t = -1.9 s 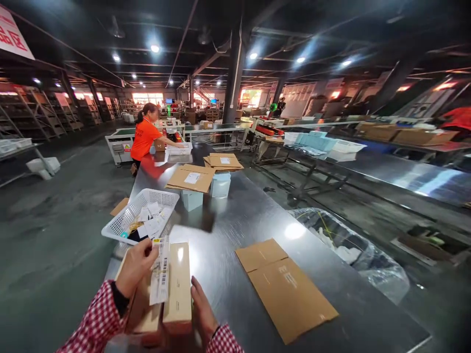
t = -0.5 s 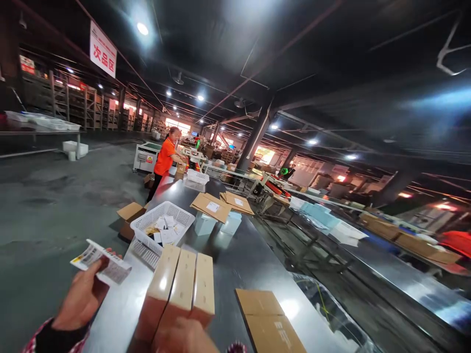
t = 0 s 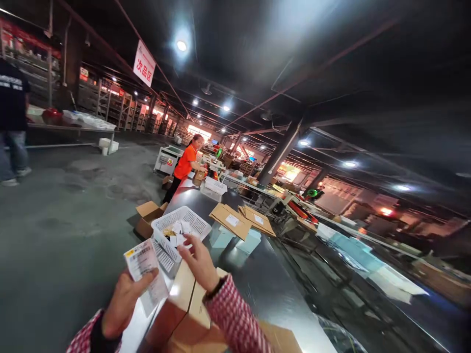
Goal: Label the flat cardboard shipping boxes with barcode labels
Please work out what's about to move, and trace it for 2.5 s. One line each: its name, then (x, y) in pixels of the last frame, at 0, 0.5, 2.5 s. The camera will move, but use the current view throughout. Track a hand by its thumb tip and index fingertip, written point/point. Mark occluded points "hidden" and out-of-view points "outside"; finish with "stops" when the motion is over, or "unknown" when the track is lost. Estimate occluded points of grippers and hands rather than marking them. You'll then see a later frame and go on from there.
strip of barcode labels: (146, 273) (176, 287) hidden
left hand: (160, 269)/(157, 266) (173, 274)/(178, 276) unknown
right hand: (181, 245)/(184, 234) (191, 282)/(187, 285) unknown

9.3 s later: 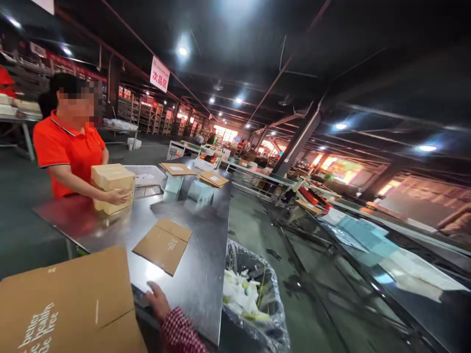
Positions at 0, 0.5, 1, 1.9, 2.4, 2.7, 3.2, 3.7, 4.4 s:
strip of barcode labels: hidden hidden (114, 219) (116, 217) (114, 213) (100, 217) (96, 228) (101, 228) (111, 230)
small flat cardboard box: (163, 245) (187, 233) (185, 223) stops
right hand: (144, 292)/(143, 284) (193, 257)/(188, 250) (169, 245)/(170, 247) (127, 214)/(126, 219) (122, 208)/(123, 214) (110, 215)/(108, 221) (97, 233)/(91, 236) (114, 218)/(117, 222) (136, 218)/(134, 225)

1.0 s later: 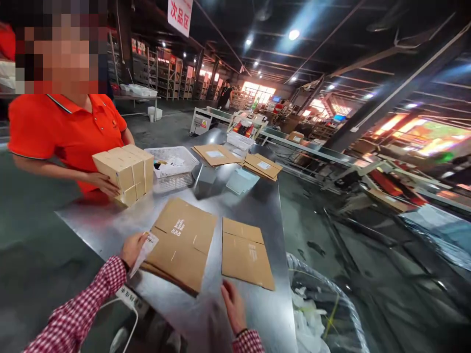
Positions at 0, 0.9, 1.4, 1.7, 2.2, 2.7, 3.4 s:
strip of barcode labels: (144, 253) (146, 268) (142, 257) (122, 266) (118, 285) (126, 283) (141, 276)
left hand: (152, 236)/(151, 245) (139, 252)/(147, 257) (111, 264)/(113, 250) (104, 263)/(113, 256) (113, 264)/(116, 267) (121, 283)/(127, 287) (125, 261)/(124, 272)
right hand: (220, 288)/(219, 283) (161, 264)/(160, 265) (154, 254)/(154, 254) (136, 262)/(136, 266) (121, 297)/(114, 297) (143, 266)/(148, 264) (174, 255)/(172, 263)

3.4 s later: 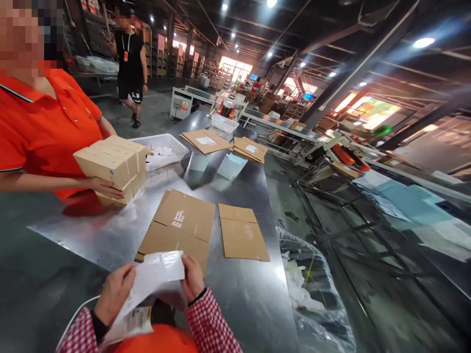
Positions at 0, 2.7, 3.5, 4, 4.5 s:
strip of barcode labels: (153, 281) (128, 289) (145, 263) (158, 261) (150, 290)
large flat cardboard box: (179, 227) (204, 203) (123, 169) stops
white barcode label: hidden (219, 186) (140, 156) stops
left hand: (133, 270)/(133, 281) (140, 260)/(142, 263) (142, 241)/(141, 242) (161, 266)/(155, 249) (156, 266)/(154, 257)
right hand: (184, 253)/(182, 261) (236, 225)/(238, 220) (148, 261)/(152, 249) (173, 229)/(173, 227) (157, 271)/(158, 268)

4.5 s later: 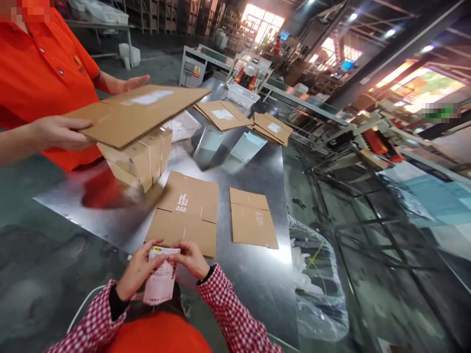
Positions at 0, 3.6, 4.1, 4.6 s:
strip of barcode labels: (160, 276) (128, 276) (145, 258) (161, 265)
large flat cardboard box: (184, 213) (147, 153) (145, 147) (145, 147)
left hand: (167, 253)/(163, 241) (126, 256)/(128, 261) (142, 235)/(138, 229) (153, 252)/(146, 233)
right hand: (167, 258)/(168, 253) (186, 154)/(188, 152) (187, 214)/(172, 208) (164, 258)/(161, 258)

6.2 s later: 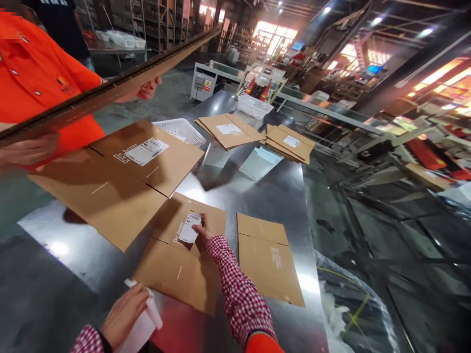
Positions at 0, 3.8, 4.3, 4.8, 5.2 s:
strip of barcode labels: (144, 322) outside outside outside outside
left hand: (145, 300)/(150, 300) outside outside outside outside

